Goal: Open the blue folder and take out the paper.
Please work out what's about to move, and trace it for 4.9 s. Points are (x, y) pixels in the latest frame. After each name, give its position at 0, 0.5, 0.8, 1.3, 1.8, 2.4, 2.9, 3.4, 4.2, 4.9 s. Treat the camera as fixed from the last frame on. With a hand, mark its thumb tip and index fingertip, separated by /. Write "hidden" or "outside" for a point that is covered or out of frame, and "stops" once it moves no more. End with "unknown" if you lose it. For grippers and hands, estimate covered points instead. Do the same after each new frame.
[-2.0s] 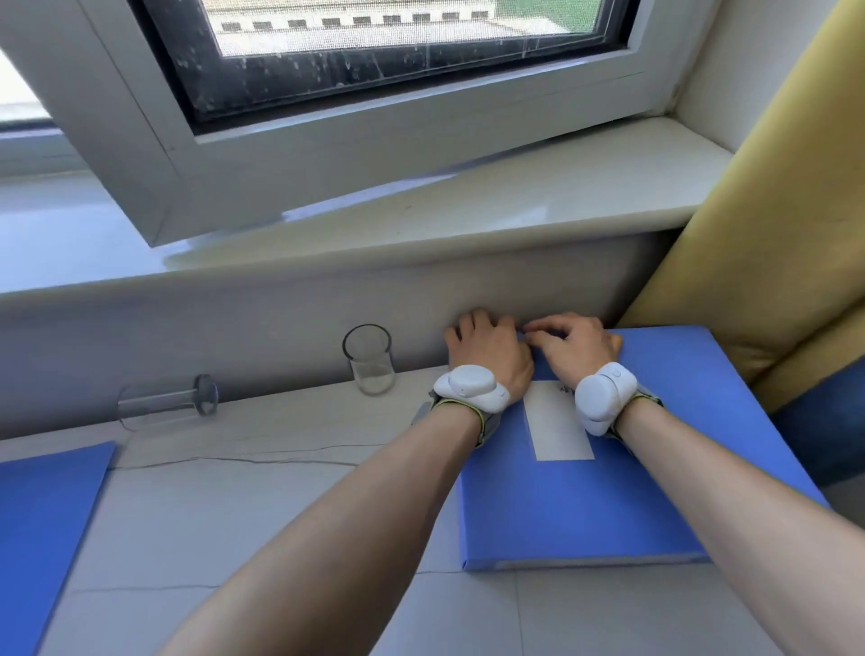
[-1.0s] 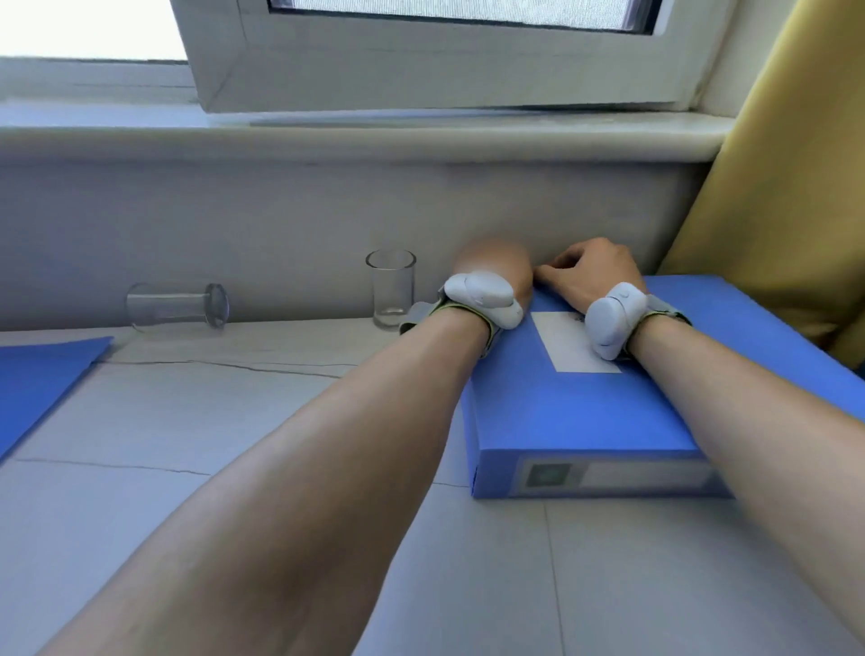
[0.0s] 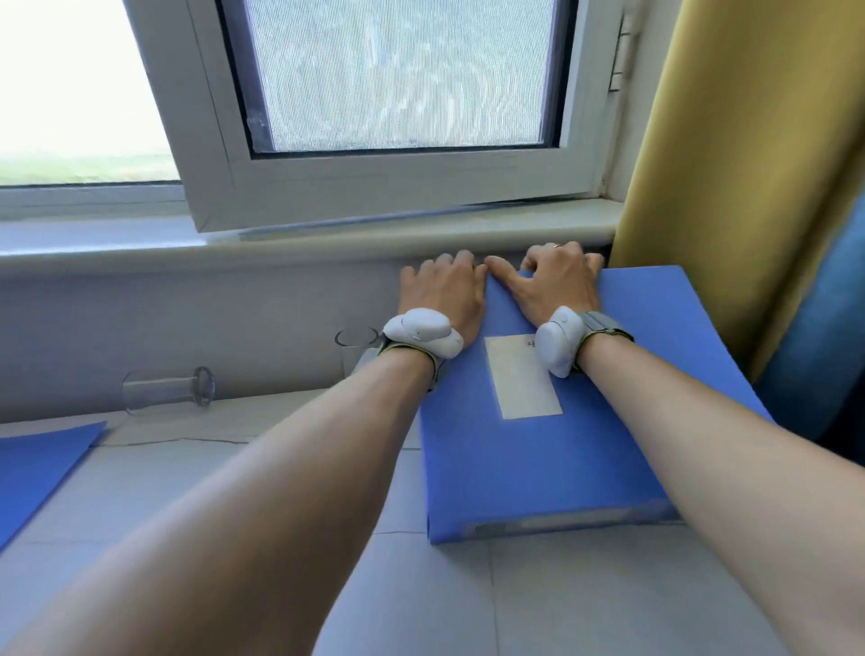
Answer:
blue box file: (574, 403) (639, 438) (701, 516) outside stops
red-lined paper sheets: hidden hidden hidden (599, 490) (599, 490) (610, 497) (613, 494) (607, 495) (621, 506) (614, 515)
left hand: (484, 260)/(467, 272) (562, 249)/(517, 311) (658, 443)/(568, 512) outside (518, 551)/(534, 519) (498, 504)/(483, 452) (493, 494)/(493, 445) (495, 487)/(493, 440) (503, 501)/(532, 449) (523, 521)/(529, 417)
right hand: (486, 253)/(523, 284) (633, 245)/(726, 326) (803, 420)/outside (771, 614)/(799, 624) (544, 517)/(539, 516) (495, 482)/(505, 471) (511, 477)/(516, 492) (498, 480)/(503, 454) (518, 465)/(505, 452) (488, 473)/(485, 454)

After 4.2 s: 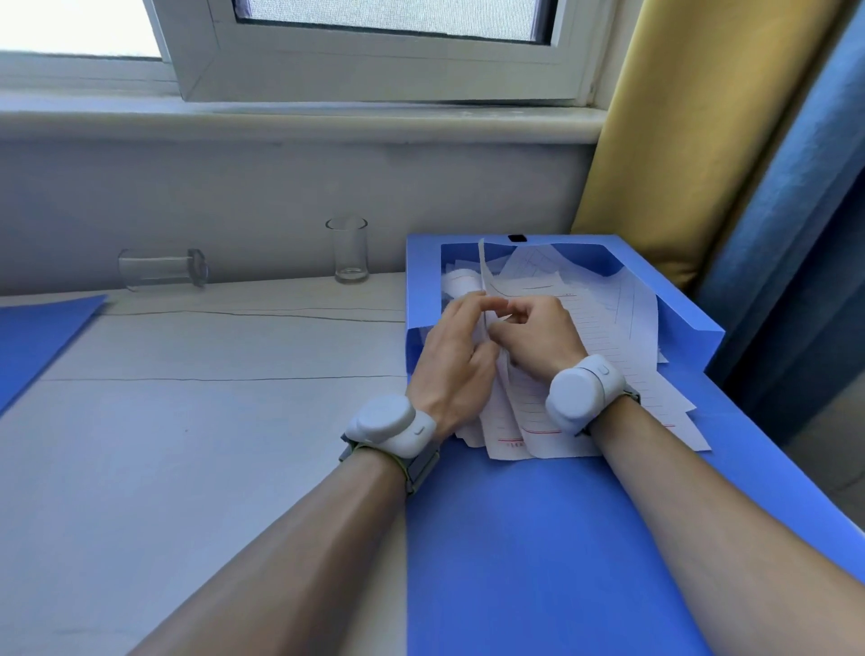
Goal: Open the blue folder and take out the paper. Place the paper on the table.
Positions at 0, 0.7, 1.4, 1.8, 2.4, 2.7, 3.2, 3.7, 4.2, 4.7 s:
red-lined paper sheets: (578, 363) (572, 369) (573, 368) (528, 289) (592, 267) (605, 274) (410, 275) (241, 384) (241, 372) (233, 367)
left hand: (480, 343)/(506, 303) (495, 358)/(505, 274) (510, 336)/(482, 286) (471, 264)/(451, 237) (518, 244)/(521, 236) (536, 265)/(534, 259) (328, 199)/(329, 247) (187, 335)/(166, 340) (193, 326)/(167, 321) (172, 300)/(156, 307)
right hand: (493, 325)/(483, 317) (468, 328)/(465, 319) (504, 314)/(493, 329) (567, 252)/(608, 247) (640, 183)/(652, 211) (628, 202)/(644, 223) (453, 202)/(454, 222) (309, 320)/(310, 320) (326, 314)/(321, 316) (305, 294)/(312, 302)

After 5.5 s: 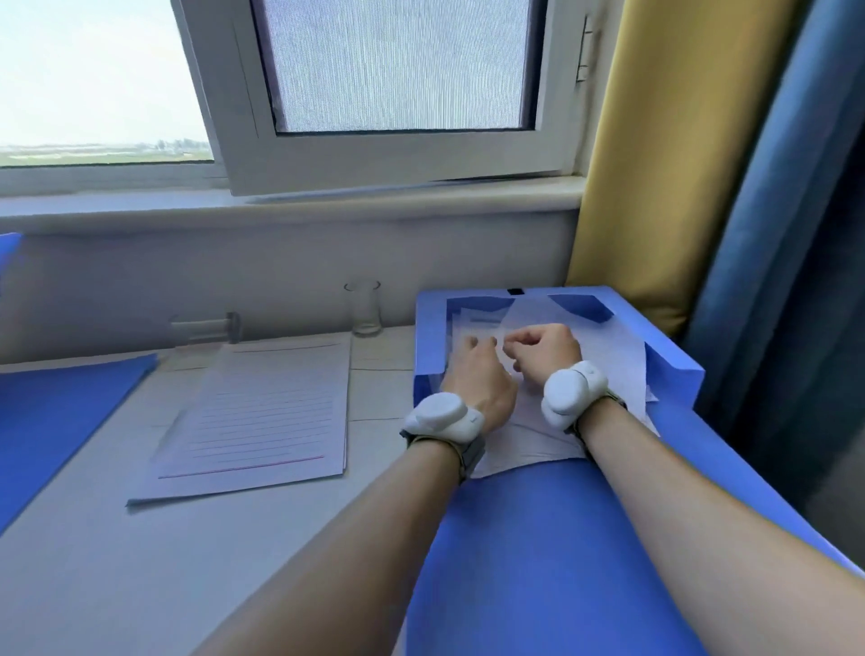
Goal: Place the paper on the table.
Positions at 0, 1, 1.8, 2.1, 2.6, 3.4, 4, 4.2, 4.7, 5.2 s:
stack of printed sheets: (561, 385) (589, 394) (589, 390) (589, 390) (589, 389) (586, 389) stops
left hand: (495, 365)/(493, 341) (475, 369)/(473, 352) (471, 364)/(469, 328) (475, 370)/(461, 328) (474, 357)/(474, 323) (493, 373)/(464, 328) (484, 353)/(456, 318) (497, 345)/(446, 295) (493, 325)/(472, 320) (520, 341)/(477, 342)
right hand: (508, 347)/(500, 345) (486, 370)/(494, 347) (473, 353)/(473, 371) (490, 372)/(480, 370) (488, 355)/(482, 362) (499, 369)/(489, 376) (489, 368)/(484, 382) (496, 368)/(495, 379) (484, 360)/(494, 385) (497, 363)/(498, 382)

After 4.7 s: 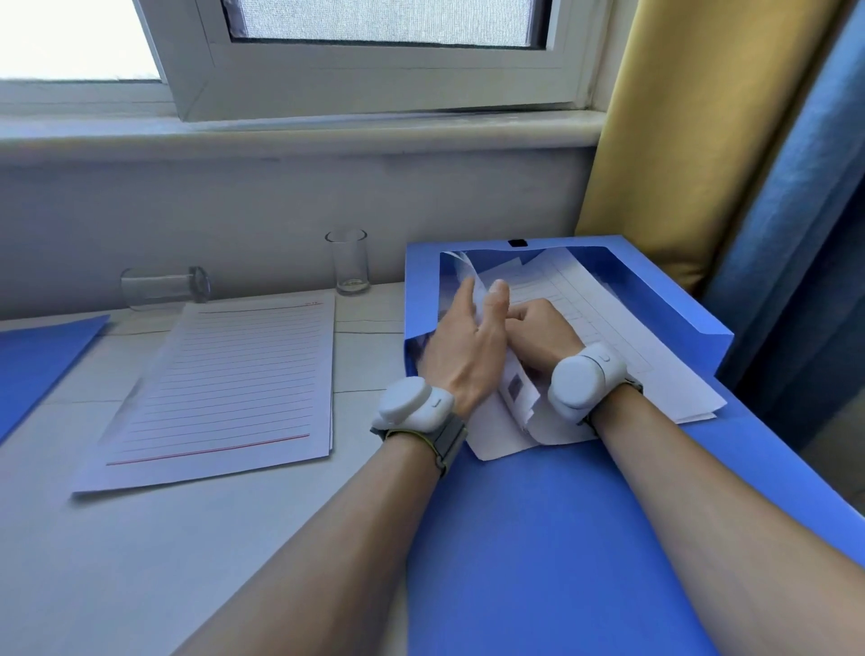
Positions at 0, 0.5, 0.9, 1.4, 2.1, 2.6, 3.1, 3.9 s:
stack of printed sheets: (581, 348) (583, 349) (584, 348) (580, 347) (578, 348) (581, 357) (546, 394) (575, 266)
left hand: (504, 282)/(476, 275) (535, 301)/(481, 300) (539, 305)/(507, 282) (533, 302)/(525, 286) (531, 285)/(505, 259) (527, 270)/(495, 293) (473, 352)/(484, 341) (483, 278)/(474, 246)
right hand: (490, 321)/(501, 351) (503, 324)/(507, 347) (513, 325)/(512, 332) (511, 329)/(509, 333) (487, 311)/(499, 343) (515, 310)/(518, 336) (536, 332)/(501, 334) (644, 228)/(656, 212)

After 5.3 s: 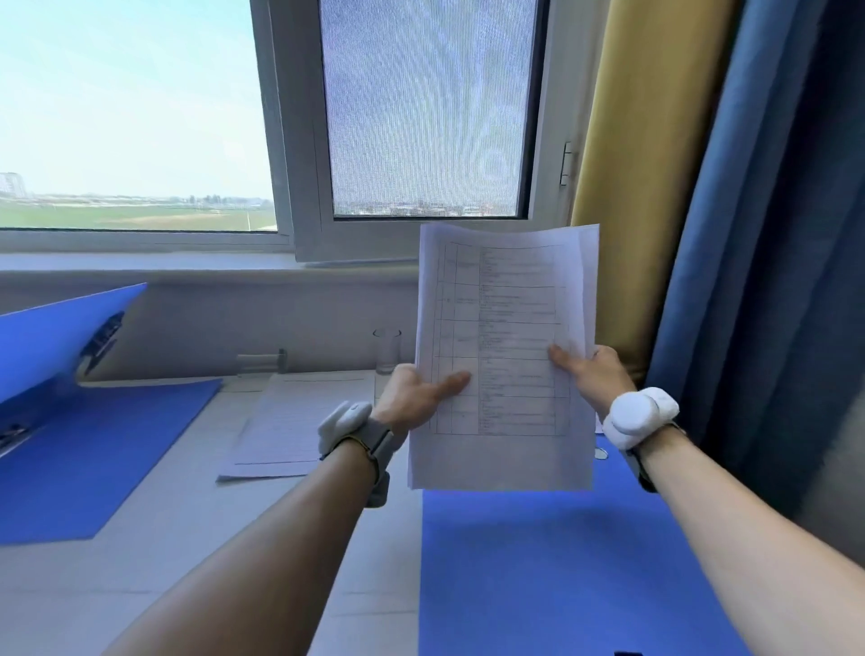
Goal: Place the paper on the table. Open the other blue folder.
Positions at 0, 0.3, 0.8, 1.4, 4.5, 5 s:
stack of printed sheets: (504, 358) (523, 398) (579, 486) (548, 495) stops
blue folder with metal clips: (68, 419) (68, 419) (68, 419) (68, 419) (227, 492) (201, 490)
left hand: (467, 374)/(459, 374) (476, 389)/(470, 378) (501, 469)/(491, 467) (419, 415)/(403, 413) (51, 444)/(51, 434) (330, 366)/(326, 356)
right hand: (547, 343)/(548, 349) (572, 375)/(572, 379) (616, 444)/(629, 442) (484, 407)/(486, 399) (394, 445)/(408, 424) (439, 400)/(444, 389)

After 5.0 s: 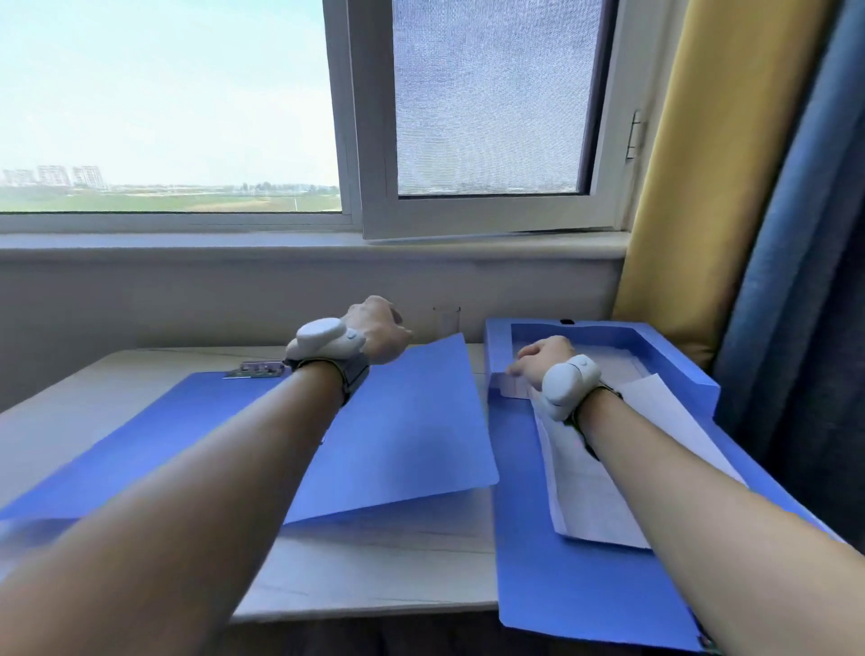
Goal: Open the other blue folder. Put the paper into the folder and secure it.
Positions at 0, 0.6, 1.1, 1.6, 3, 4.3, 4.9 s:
stack of printed sheets: (629, 460) (650, 457) (643, 429) (462, 376) (412, 425) (388, 425) (380, 431)
blue folder with metal clips: (304, 440) (304, 440) (304, 440) (304, 440) (284, 453) (272, 453) (270, 447)
left hand: (408, 333)/(402, 324) (548, 415)/(538, 423) (548, 388)/(544, 390) (398, 352)/(399, 346) (317, 389)/(317, 391) (331, 424)/(323, 410) (320, 423)/(318, 399)
right hand: (507, 369)/(511, 359) (670, 415)/(694, 418) (681, 392)/(689, 390) (510, 356)/(515, 358) (478, 393)/(491, 389) (456, 401)/(467, 398) (445, 400)/(451, 402)

